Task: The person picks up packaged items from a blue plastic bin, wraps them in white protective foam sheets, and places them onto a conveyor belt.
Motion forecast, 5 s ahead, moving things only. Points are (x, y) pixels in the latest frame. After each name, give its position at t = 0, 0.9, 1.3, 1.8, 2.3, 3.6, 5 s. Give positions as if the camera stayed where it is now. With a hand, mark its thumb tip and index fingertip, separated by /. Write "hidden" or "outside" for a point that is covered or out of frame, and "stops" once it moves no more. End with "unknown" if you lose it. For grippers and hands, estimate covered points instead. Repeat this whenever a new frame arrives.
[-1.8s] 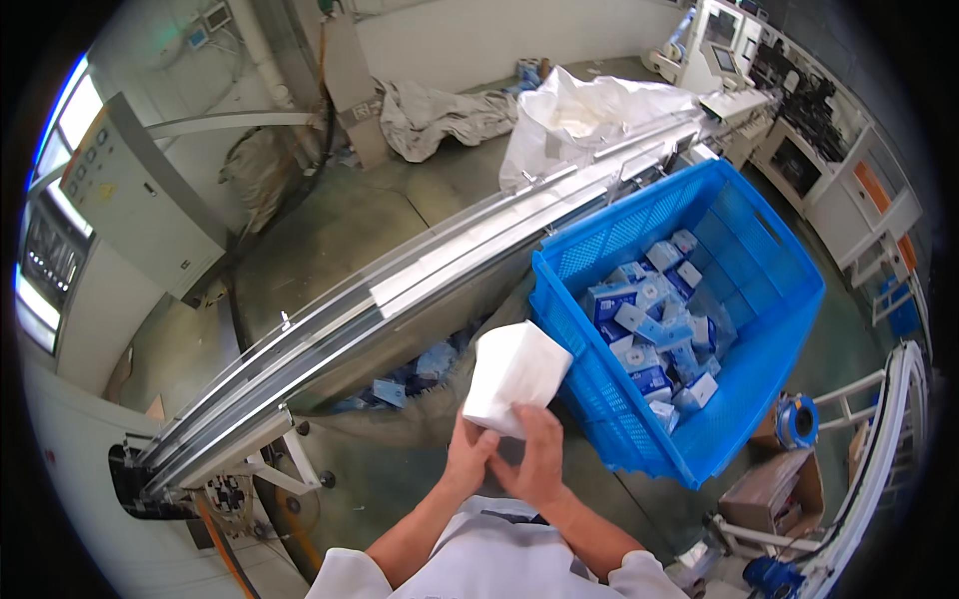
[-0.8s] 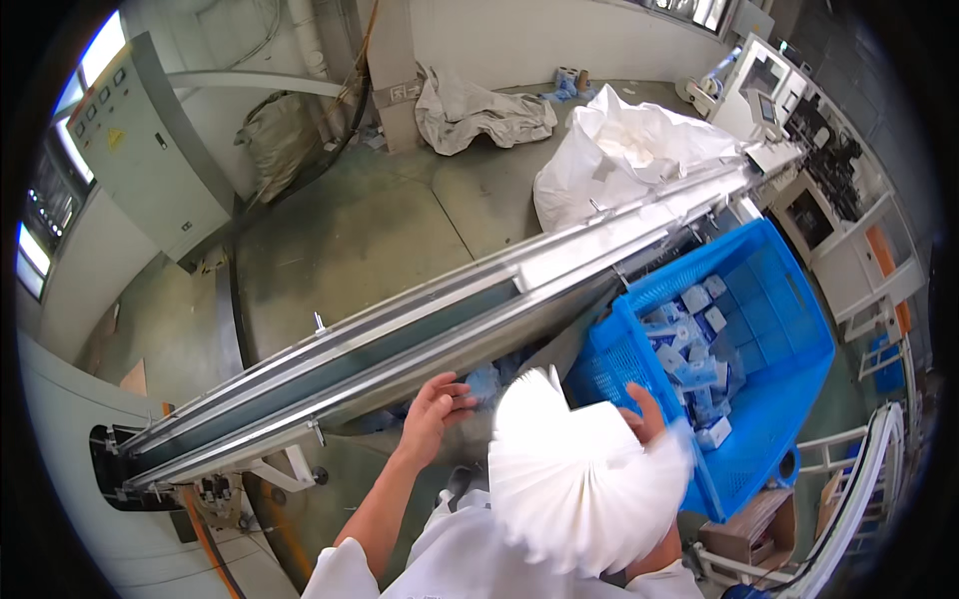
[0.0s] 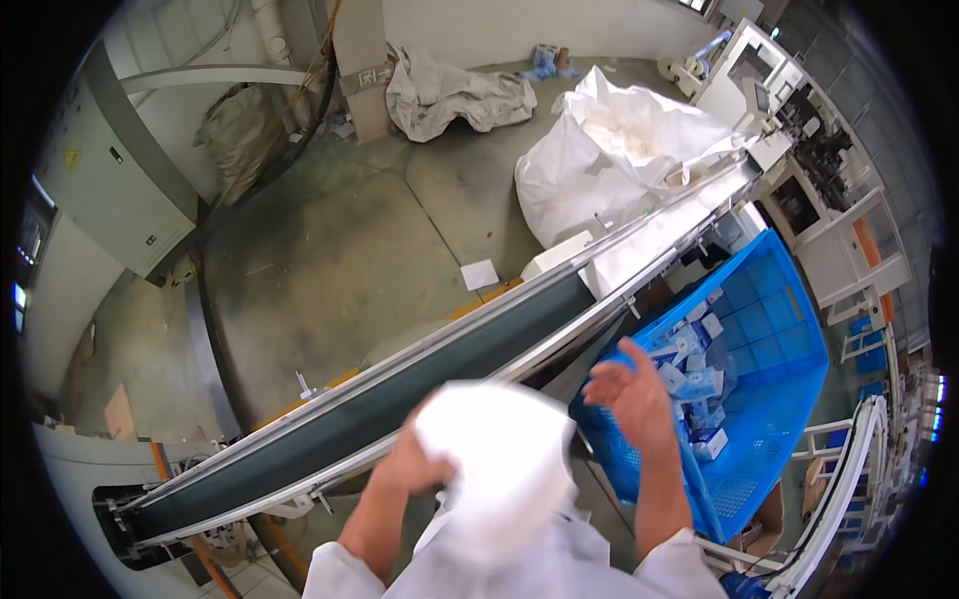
white tissue stack: (498, 457) (496, 316) (581, 261) hidden hidden hidden hidden
tissue pack (white tissue stack): hidden (693, 323) (636, 350) (642, 397) (537, 485) (594, 592) (582, 514)
blue plastic wrapper: hidden hidden hidden (648, 397) (542, 492) (558, 562) (484, 415)
left hand: (463, 455)/(467, 393) (497, 324)/(488, 330) (534, 326)/(525, 322) (635, 406)/(614, 359) (535, 474)/(515, 432) outside/(590, 578) (498, 430)/(485, 433)
right hand: (642, 384)/(621, 339) (724, 312)/(713, 311) (642, 360)/(635, 340) (660, 422)/(679, 376) (581, 527)/(591, 498) (552, 538)/(529, 545) (608, 531)/(641, 486)

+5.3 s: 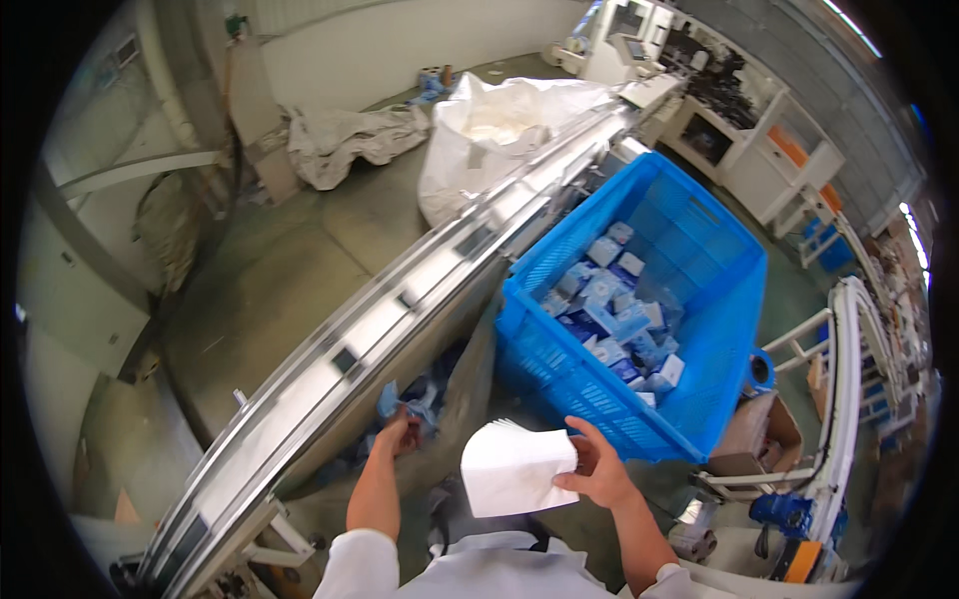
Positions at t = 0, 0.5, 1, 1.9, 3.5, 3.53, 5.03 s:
tissue pack (white tissue stack): (517, 469) (547, 486) (532, 493) (461, 446) (444, 276) (444, 276) hidden
tissue pack (white tissue stack): hidden hidden hidden hidden (563, 379) (564, 379) (433, 474)
left hand: (408, 409)/(419, 423) (436, 434)/(436, 414) (408, 424)/(393, 424) (415, 464)/(414, 421) (359, 332)/(350, 333) (369, 329)/(360, 329) (418, 447)/(447, 447)
right hand: (555, 485)/(569, 421) (573, 494)/(582, 445) (535, 471)/(561, 441) (482, 448)/(494, 387) (560, 385)/(544, 366) (562, 385)/(545, 368) (464, 476)/(452, 468)

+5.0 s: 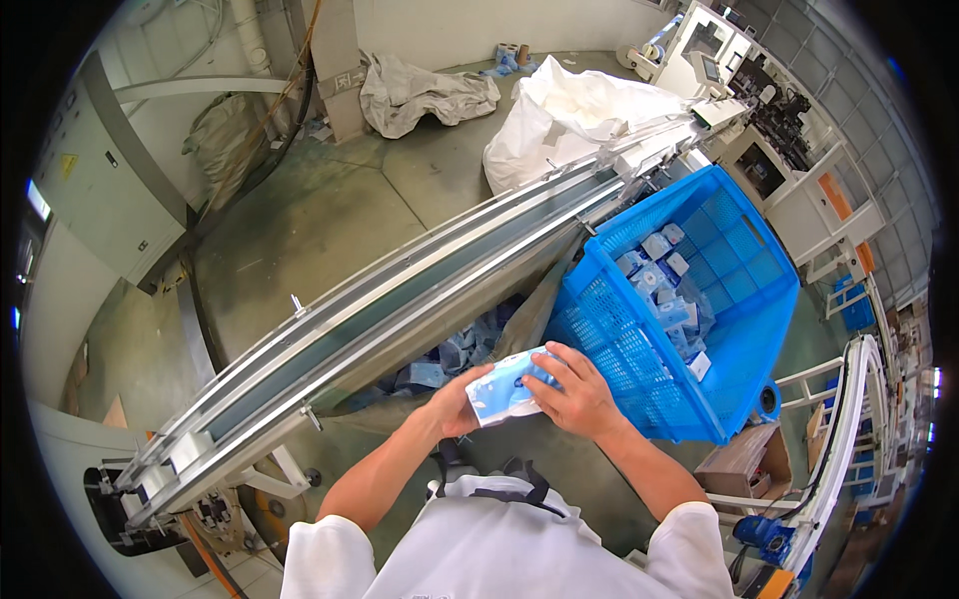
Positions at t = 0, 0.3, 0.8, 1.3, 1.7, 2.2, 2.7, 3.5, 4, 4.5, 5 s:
tissue pack (white tissue stack): (512, 386) (558, 469) (572, 476) (551, 417) (569, 447) (588, 434) (565, 466) (453, 388) (266, 383) (334, 330) hidden
blue plastic wrapper: (512, 386) (588, 441) (528, 470) (437, 421) (479, 361) (455, 360) hidden hidden hidden hidden hidden
left hand: (489, 367)/(512, 374) (558, 468)/(570, 454) (565, 497)/(561, 474) (477, 425)/(474, 411) (473, 352)/(459, 345) (464, 376)/(460, 376) (527, 360)/(542, 355) (394, 382)/(397, 338) (239, 386)/(249, 378) (265, 368)/(264, 365) (540, 312)/(533, 303)
right hand: (539, 395)/(532, 383) (618, 390)/(606, 393) (628, 483)/(615, 434) (576, 426)/(606, 382) (578, 441)/(608, 414) (611, 438)/(643, 394) (628, 454)/(643, 381) (541, 322)/(533, 309) (322, 328)/(312, 345) (659, 289)/(653, 287) (653, 390)/(655, 391)

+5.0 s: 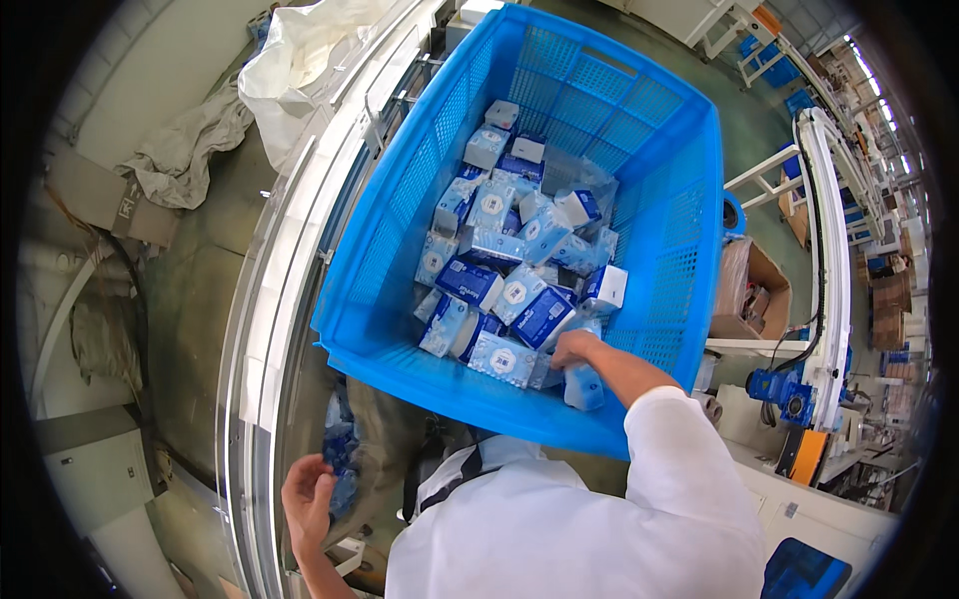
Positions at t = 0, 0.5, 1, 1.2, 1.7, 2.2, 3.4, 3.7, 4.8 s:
tissue pack (white tissue stack): (566, 353) (360, 448) (290, 515) (317, 522) (375, 552) (508, 570) (403, 498) (409, 530) (348, 574)
blue plastic wrapper: hidden (361, 446) (288, 517) (320, 532) (375, 549) (442, 556) (365, 423) (341, 436) (341, 436)
left hand: (326, 477)/(319, 460) (314, 447)/(339, 376) (274, 514)/(280, 482) (289, 548)/(287, 504) (335, 566)/(356, 528) (476, 589)/(465, 558) (371, 431)/(357, 421) (359, 487)/(348, 470) (349, 594)/(324, 564)
right hand: (556, 367)/(565, 353) (316, 394)/(316, 360) (293, 508)/(291, 503) (336, 487)/(347, 494) (412, 542)/(397, 537) (423, 535)/(410, 528) (430, 516)/(435, 455) (443, 546)/(435, 479) (372, 577)/(347, 535)

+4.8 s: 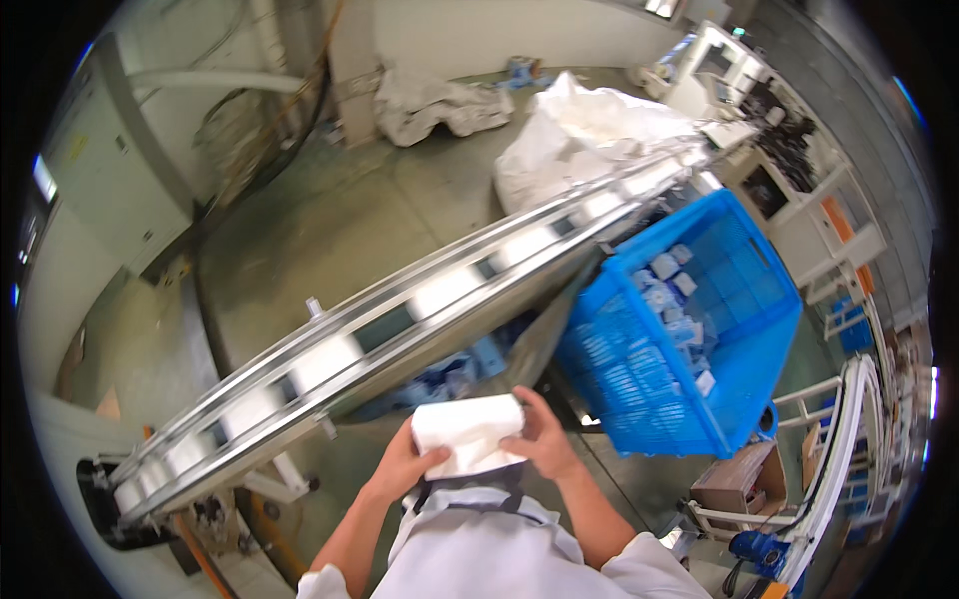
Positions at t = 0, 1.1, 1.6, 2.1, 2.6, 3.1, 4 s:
tissue pack (white tissue stack): (469, 434) (203, 437) (253, 420) hidden hidden hidden hidden
tissue pack (white tissue stack): (703, 380) (703, 380) (703, 380) (703, 380) (683, 398) (696, 309) (518, 394)
blue plastic wrapper: hidden hidden hidden hidden hidden (688, 315) (516, 395)
left hand: (452, 456)/(437, 416) (188, 448)/(198, 436) (215, 438)/(215, 437) (416, 395)/(406, 396) (527, 355)/(510, 360) (649, 302)/(646, 302) (505, 397)/(506, 380)
right hand: (502, 446)/(515, 392) (232, 393)/(237, 408) (358, 365)/(352, 364) (701, 349)/(705, 354) (680, 383)/(687, 384) (712, 295)/(699, 293) (554, 389)/(560, 357)

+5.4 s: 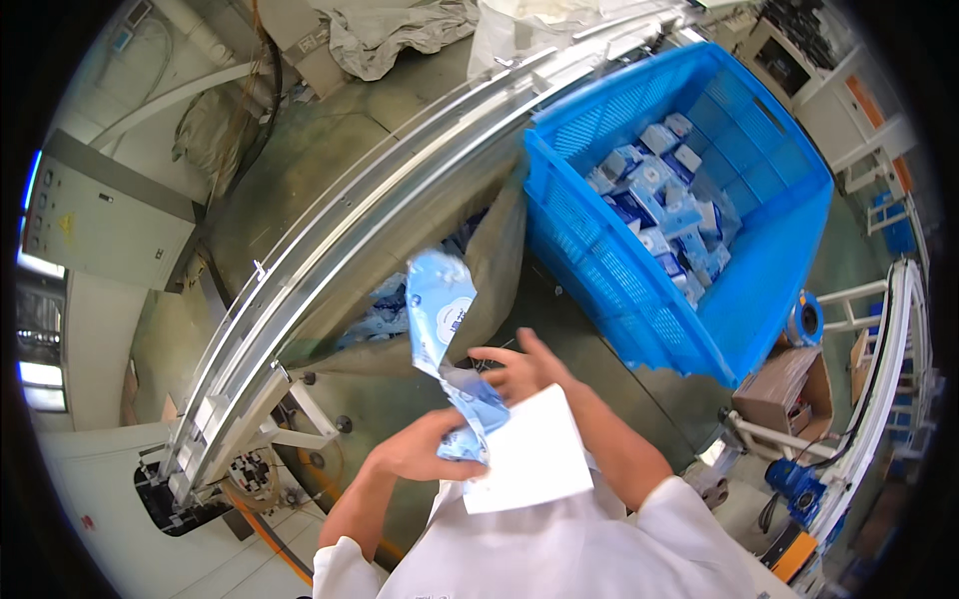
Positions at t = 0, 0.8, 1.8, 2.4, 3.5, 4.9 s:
tissue pack (white tissue stack): (524, 452) (509, 383) (538, 383) (453, 372) (354, 383) (325, 305)
blue plastic wrapper: (450, 352) (474, 265) hidden hidden hidden hidden
left hand: (482, 472)/(493, 424) (470, 266)/(461, 266) (457, 305)/(467, 298) (373, 395)/(375, 356) (239, 395)/(250, 361) (467, 301)/(440, 282)
right hand: (511, 333)/(467, 357) (514, 388)/(560, 344) (570, 408)/(589, 316) (433, 390)/(448, 315) (302, 317)/(295, 325) (491, 357)/(494, 337)

